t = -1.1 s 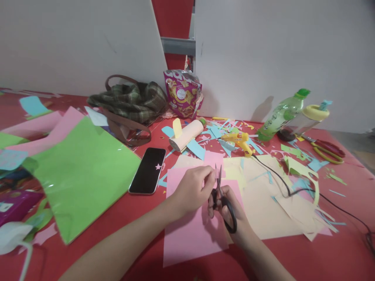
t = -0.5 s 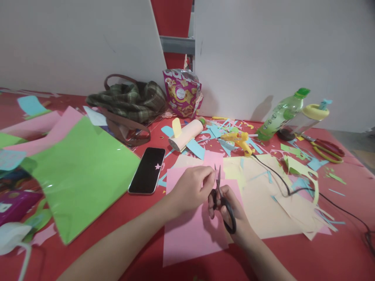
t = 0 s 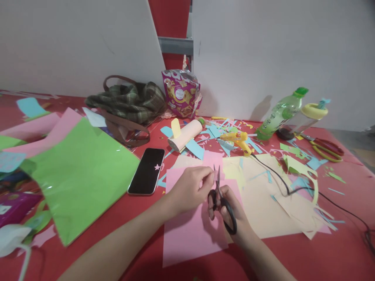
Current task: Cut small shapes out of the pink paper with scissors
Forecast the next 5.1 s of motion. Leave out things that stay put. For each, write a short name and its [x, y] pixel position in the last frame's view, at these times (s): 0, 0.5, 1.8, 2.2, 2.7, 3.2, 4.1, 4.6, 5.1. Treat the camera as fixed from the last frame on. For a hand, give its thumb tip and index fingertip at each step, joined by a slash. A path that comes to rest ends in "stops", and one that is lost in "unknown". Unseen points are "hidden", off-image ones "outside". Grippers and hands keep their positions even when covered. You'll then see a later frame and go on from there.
black-handled scissors: [220, 197] [219, 196] [238, 187] [237, 188] [220, 194] [215, 200] [217, 199] [219, 196] [220, 196]
small pink paper piece: [215, 176] [215, 176] [223, 191] [222, 191] [206, 167] [209, 173] [212, 179] [216, 181] [217, 180]
left hand: [192, 177]/[189, 189] [193, 176]/[189, 189] [201, 192]/[195, 205] [200, 190]/[195, 206] [186, 167]/[178, 180] [188, 174]/[182, 186] [192, 180]/[184, 193] [197, 178]/[191, 195] [199, 179]/[194, 196]
right hand: [204, 208]/[202, 206] [203, 206]/[201, 206] [204, 193]/[217, 189] [202, 193]/[215, 190] [193, 205]/[203, 196] [198, 216]/[196, 205] [205, 212]/[197, 207] [207, 206]/[198, 203] [206, 207]/[201, 204]

